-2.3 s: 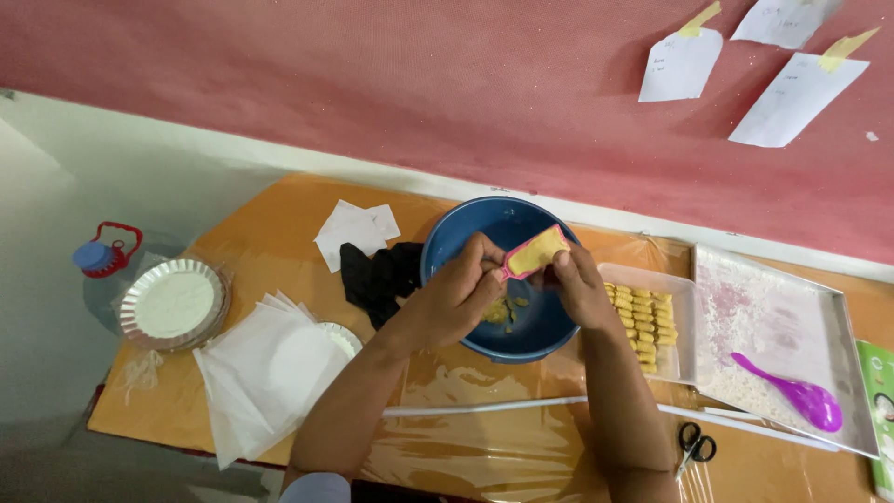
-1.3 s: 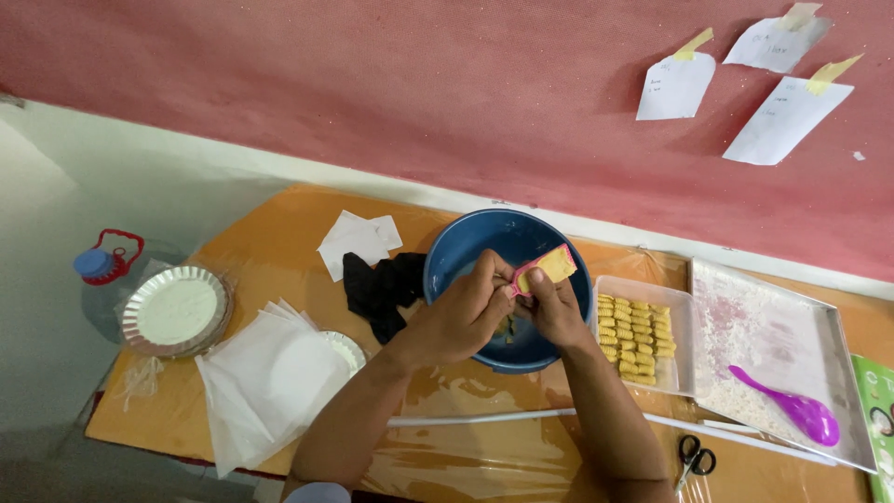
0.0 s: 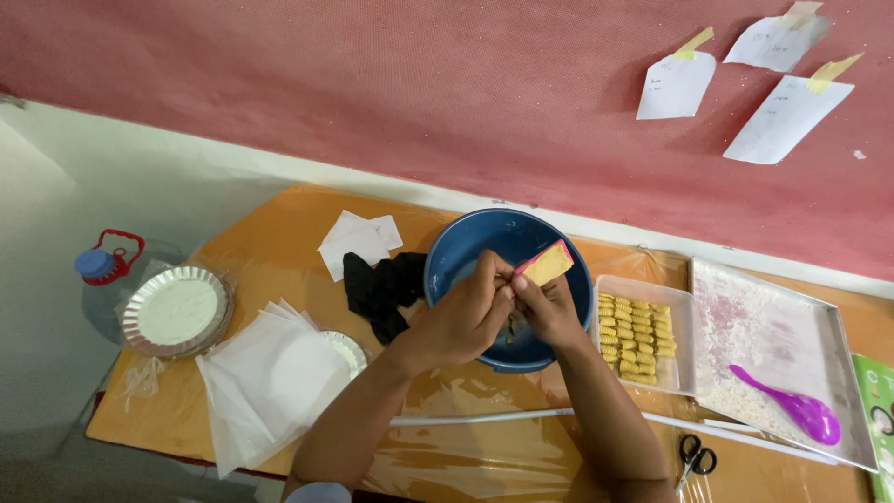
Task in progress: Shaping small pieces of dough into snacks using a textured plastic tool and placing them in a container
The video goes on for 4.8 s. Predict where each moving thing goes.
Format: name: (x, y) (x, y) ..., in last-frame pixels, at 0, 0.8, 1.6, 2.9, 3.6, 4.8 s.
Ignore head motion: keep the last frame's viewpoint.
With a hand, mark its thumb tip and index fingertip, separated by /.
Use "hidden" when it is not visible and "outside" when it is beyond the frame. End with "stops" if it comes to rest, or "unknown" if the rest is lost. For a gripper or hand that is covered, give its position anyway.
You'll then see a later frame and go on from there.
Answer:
pink ridged plastic paddle: (542, 265) (547, 265) (555, 267) (548, 270) (546, 257) (490, 233)
small piece of yellow dough: (548, 265) (552, 265) (561, 264) (552, 267) (549, 257) (494, 237)
left hand: (506, 283)/(514, 283) (511, 283)/(515, 282) (515, 291)/(519, 288) (516, 286)/(518, 281) (515, 276)/(521, 274) (510, 239)/(493, 239)
right hand: (517, 278)/(520, 305) (524, 275)/(527, 303) (532, 269)/(521, 291) (540, 275)/(527, 306) (553, 271)/(524, 285) (511, 245)/(502, 247)

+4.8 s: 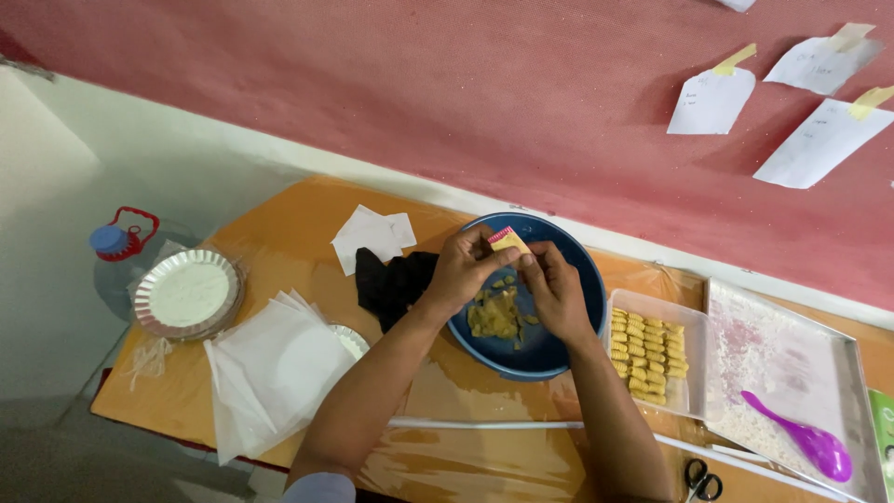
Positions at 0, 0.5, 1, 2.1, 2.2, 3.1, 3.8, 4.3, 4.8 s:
left hand: (527, 249)/(511, 249) (526, 250)/(514, 226) (517, 246)/(508, 231) (515, 253)/(511, 225) (514, 251)/(510, 226) (503, 239)/(506, 237) (504, 236)/(510, 237) (510, 242)/(506, 243) (516, 246)/(510, 233)
right hand: (528, 256)/(518, 257) (534, 254)/(521, 256) (533, 254)/(520, 256) (541, 253)/(536, 232) (540, 254)/(534, 228) (531, 261)/(522, 230) (533, 263)/(527, 224) (521, 262)/(508, 254) (531, 257)/(518, 258)

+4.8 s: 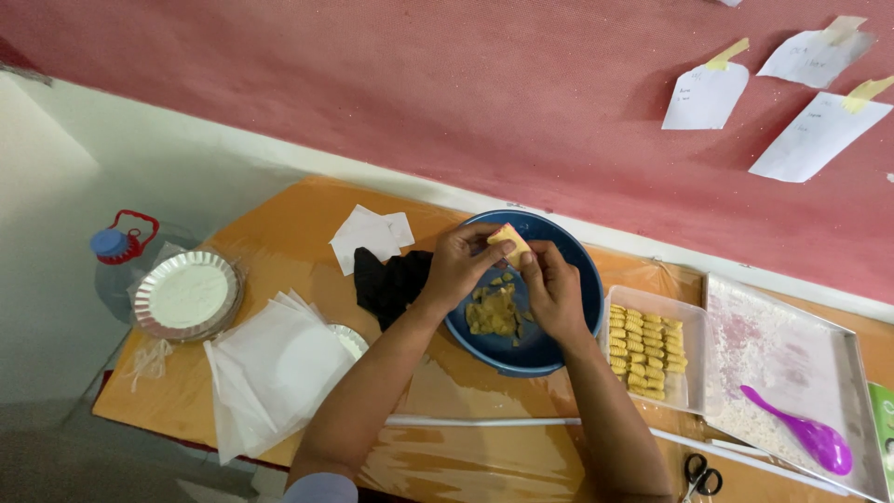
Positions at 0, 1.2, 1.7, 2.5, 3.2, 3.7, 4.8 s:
pink ridged plastic paddle: (508, 245) (517, 243) (513, 251) (556, 249) (526, 239) (516, 245) (513, 246)
small piece of yellow dough: (510, 245) (517, 242) (514, 250) (556, 246) (527, 237) (516, 243) (512, 243)
left hand: (514, 243)/(509, 230) (500, 227)/(499, 222) (491, 226)/(493, 226) (509, 280)/(525, 265) (510, 245)/(513, 208) (507, 241)/(511, 223) (509, 240)/(506, 234)
right hand: (530, 253)/(517, 255) (535, 252)/(524, 255) (537, 257)/(523, 260) (572, 256)/(558, 252) (544, 251)/(528, 251) (533, 256)/(514, 260) (531, 255)/(513, 258)

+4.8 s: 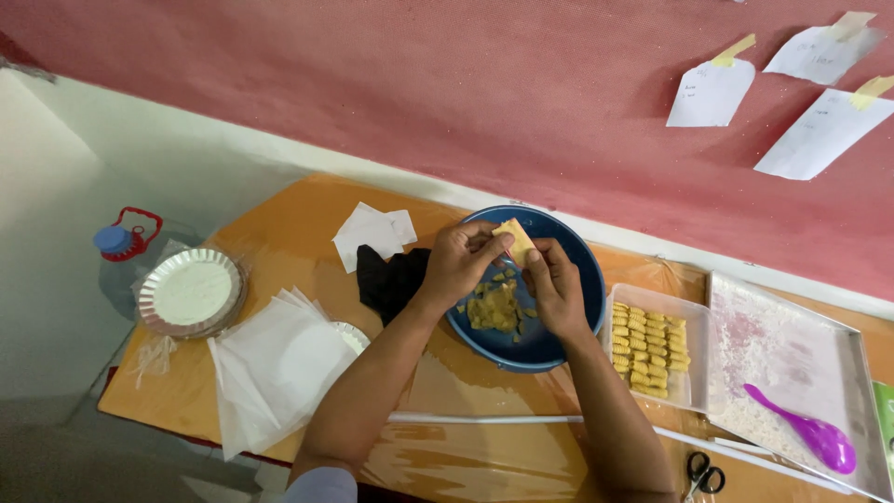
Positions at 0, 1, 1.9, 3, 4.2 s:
pink ridged plastic paddle: (515, 243) (509, 237) (494, 235) (491, 232) (491, 228)
small piece of yellow dough: (514, 240) (507, 233) (487, 227) stops
left hand: (512, 237)/(509, 231) (507, 230)/(506, 230) (494, 217)/(500, 232) (508, 225)/(501, 239) (512, 238)/(506, 224)

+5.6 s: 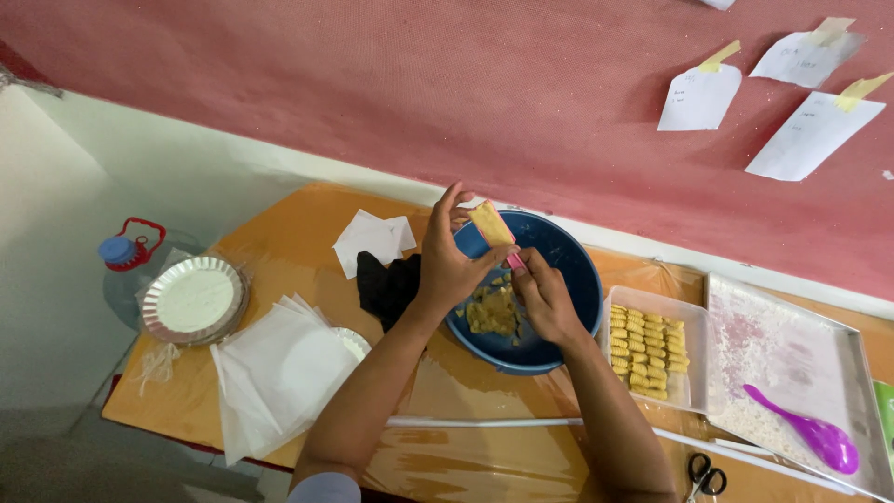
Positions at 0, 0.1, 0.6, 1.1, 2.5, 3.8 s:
pink ridged plastic paddle: (494, 229) (494, 229) (492, 231) (488, 239) (485, 241) (520, 272)
small piece of yellow dough: (490, 224) (490, 224) (488, 227) (480, 228) (472, 225) (535, 271)
left hand: (516, 251)/(453, 183) (511, 246)/(451, 179) (517, 255)/(459, 177) (499, 246)/(441, 171) (482, 232)/(429, 169) (499, 268)/(495, 286)
right hand: (521, 266)/(504, 272) (520, 267)/(504, 273) (521, 268)/(503, 273) (520, 271)/(501, 276) (517, 272)/(499, 277) (508, 294)/(560, 215)

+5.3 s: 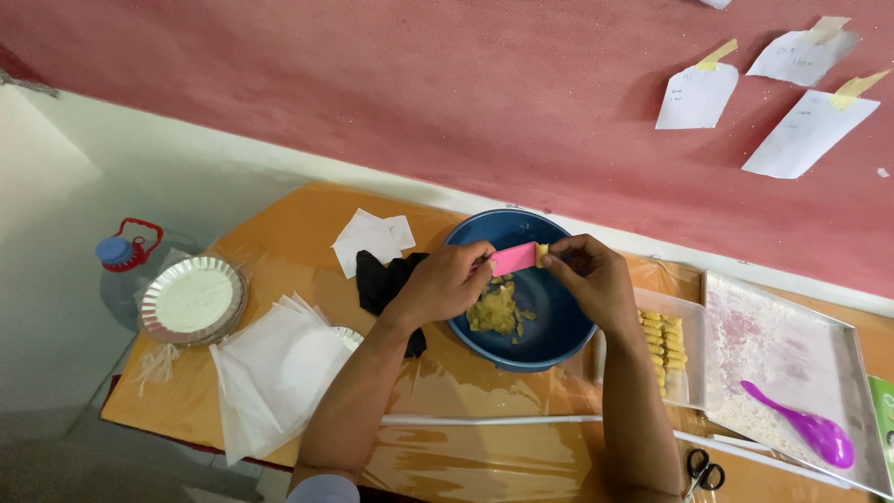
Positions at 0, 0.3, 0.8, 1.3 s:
small piece of yellow dough: (542, 254) (545, 249) (694, 233) (693, 365)
right hand: (541, 261)/(550, 250) (540, 260)/(551, 243) (693, 240)/(707, 225) (680, 367)/(683, 358)

